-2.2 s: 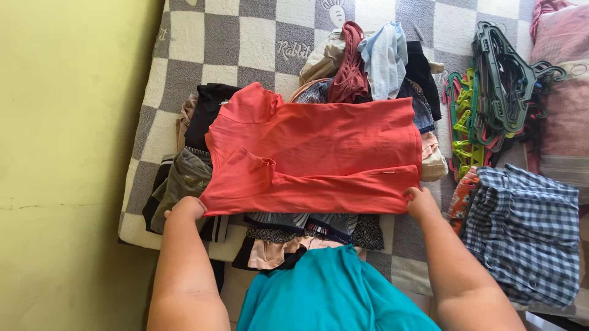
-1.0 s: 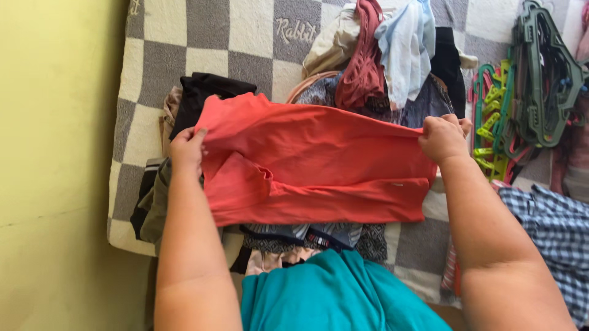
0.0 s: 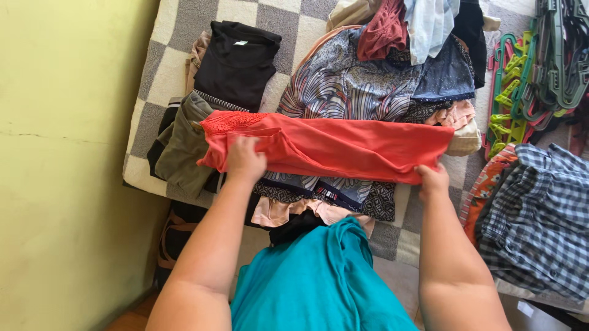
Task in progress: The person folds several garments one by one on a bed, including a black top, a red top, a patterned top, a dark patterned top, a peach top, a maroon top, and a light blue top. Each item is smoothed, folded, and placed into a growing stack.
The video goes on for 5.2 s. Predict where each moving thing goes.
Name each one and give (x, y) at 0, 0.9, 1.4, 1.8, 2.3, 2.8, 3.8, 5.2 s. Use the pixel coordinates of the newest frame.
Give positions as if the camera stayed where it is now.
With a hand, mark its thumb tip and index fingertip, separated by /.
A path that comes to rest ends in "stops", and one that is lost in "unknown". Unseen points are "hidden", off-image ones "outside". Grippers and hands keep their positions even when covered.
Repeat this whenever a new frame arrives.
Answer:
coral red top with lace front: (324, 147) (271, 149) (277, 159) (398, 204) outside outside stops
navy speckled top with swirl print: (354, 97) (354, 97) (354, 97) (354, 97) (354, 97) (354, 97) (365, 128) (367, 173)
left hand: (264, 153)/(259, 140) (218, 143)/(195, 126) (250, 119)/(286, 132) (377, 154)/(391, 145) (572, 186)/(578, 166) (433, 179)/(435, 170) (340, 168)/(343, 156) (345, 193)/(353, 162)
right hand: (416, 162)/(426, 159) (324, 153)/(330, 148) (309, 192)/(298, 168) (418, 261)/(410, 251) outside (542, 267)/(540, 262) (345, 193)/(354, 172) (407, 173)/(387, 169)

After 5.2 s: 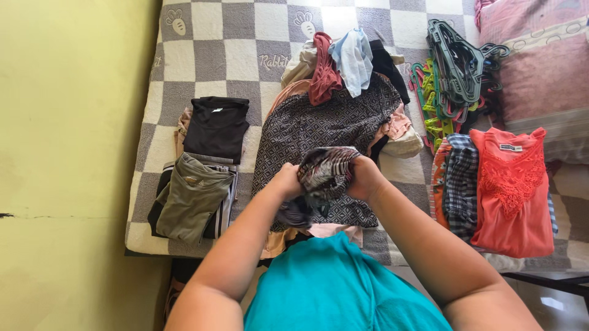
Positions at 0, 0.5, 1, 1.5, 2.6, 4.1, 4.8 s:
navy speckled top with swirl print: (324, 177) (325, 185) (337, 134) (324, 157) (307, 141) (311, 149) (328, 150)
left hand: (307, 192)/(307, 167) (310, 158)/(314, 153) (245, 156)/(245, 156) (210, 153)/(218, 145) (266, 176)/(255, 175) (246, 193)/(245, 191) (223, 196)/(221, 185)
right hand: (340, 155)/(324, 155) (342, 209)/(340, 201) (409, 161)/(418, 147) (428, 129)/(421, 126) (365, 169)/(375, 167) (404, 164)/(408, 158) (480, 112)/(493, 112)

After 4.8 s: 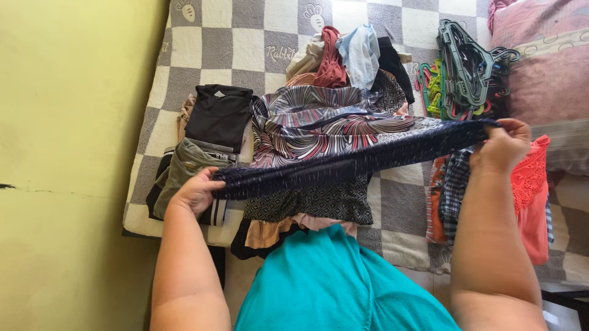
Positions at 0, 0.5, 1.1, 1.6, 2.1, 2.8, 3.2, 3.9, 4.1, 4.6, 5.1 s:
navy speckled top with swirl print: (331, 147) (375, 123) (340, 132) (323, 134) (325, 139) (284, 137) (278, 136) (295, 106) (296, 58) (317, 113) (321, 158)
left hand: (222, 182)/(221, 172) (227, 117)/(232, 115) (242, 98)/(234, 88) (300, 122)/(299, 118) (324, 125)/(326, 113) (196, 78)/(213, 89) (172, 71)/(205, 73) (163, 71)/(167, 62) outside (199, 148)/(197, 134) (223, 227)/(231, 220)

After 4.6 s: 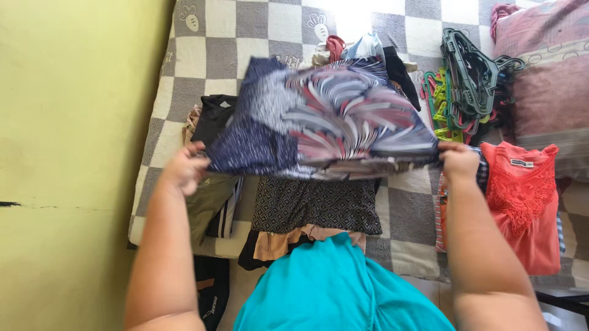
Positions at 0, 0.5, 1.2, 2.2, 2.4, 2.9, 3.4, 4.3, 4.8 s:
navy speckled top with swirl print: (322, 122) (325, 166) (326, 182) (320, 176) (317, 173) (317, 167) (307, 93) (326, 165) (331, 174)
left hand: (207, 161)/(203, 146) (229, 238)/(237, 230) (243, 178)/(241, 172) (231, 168)/(225, 159) (226, 161)/(225, 157) (202, 159)/(204, 155) (136, 55)/(140, 49) (229, 223)/(225, 221) (246, 189)/(248, 190)
right hand: (441, 155)/(439, 144) (423, 217)/(426, 216) (400, 155)/(403, 152) (388, 140)/(395, 139) (392, 139)/(396, 138) (424, 115)/(427, 116) (489, 37)/(494, 30) (422, 197)/(416, 193) (406, 149)/(407, 149)

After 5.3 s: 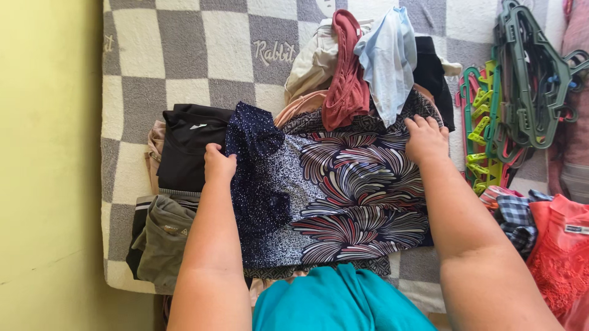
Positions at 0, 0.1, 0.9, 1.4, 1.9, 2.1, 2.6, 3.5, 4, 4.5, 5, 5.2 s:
navy speckled top with swirl print: (327, 195) (325, 194) (327, 216) (329, 227) (283, 254) (286, 251) (289, 244) (191, 170) (203, 184) stops
black diamond-patterned top: (359, 124) (359, 124) (359, 124) (359, 124) (359, 124) (359, 124) (359, 124) (359, 124) (355, 172) (329, 159) (341, 184) (350, 190)
left hand: (233, 158)/(219, 150) (233, 157)/(220, 152) (222, 241)/(223, 234) (232, 260)/(228, 244) (312, 250)/(309, 237) (277, 253)/(276, 243) (261, 252)/(263, 247) (173, 183)/(170, 168) (277, 271)/(287, 257) (300, 254)/(303, 237) (348, 306)/(347, 262) (364, 330)/(358, 276)
right hand: (414, 140)/(407, 120) (415, 138)/(408, 123) (443, 210)/(439, 209) (424, 233)/(446, 226) (318, 291)/(312, 257) (320, 276)/(312, 259) (322, 243)/(324, 232) (221, 266)/(207, 260) (328, 273)/(324, 264) (329, 257)/(333, 238) (378, 308)/(371, 280) (393, 317)/(388, 275)

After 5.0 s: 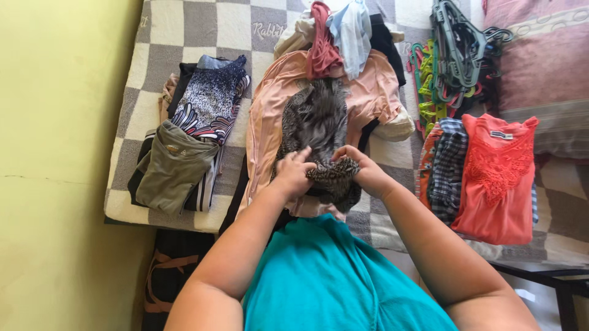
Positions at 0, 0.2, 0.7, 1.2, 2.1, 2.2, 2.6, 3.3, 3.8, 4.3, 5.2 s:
black diamond-patterned top: (319, 147) (330, 155) (351, 183) (326, 157) (318, 168) (318, 166) (317, 165) (321, 166) (305, 142) (312, 144) (322, 131)
left hand: (319, 182)/(316, 147) (330, 188)/(326, 163) (334, 193)/(336, 180) (258, 130)/(254, 121) (304, 201)/(302, 199) (309, 206)/(309, 204) (311, 195)/(298, 184) (330, 127)/(334, 128) (175, 94)/(167, 91) (350, 145)/(340, 136) (289, 97)/(304, 88)
right hand: (340, 175)/(333, 157) (355, 195)/(349, 164) (378, 170)/(366, 163) (388, 115)/(390, 105) (337, 197)/(333, 191) (332, 201)/(329, 193) (341, 139)/(333, 141) (335, 169)/(333, 151) (427, 112)/(425, 105) (345, 126)/(341, 106) (393, 96)/(396, 99)

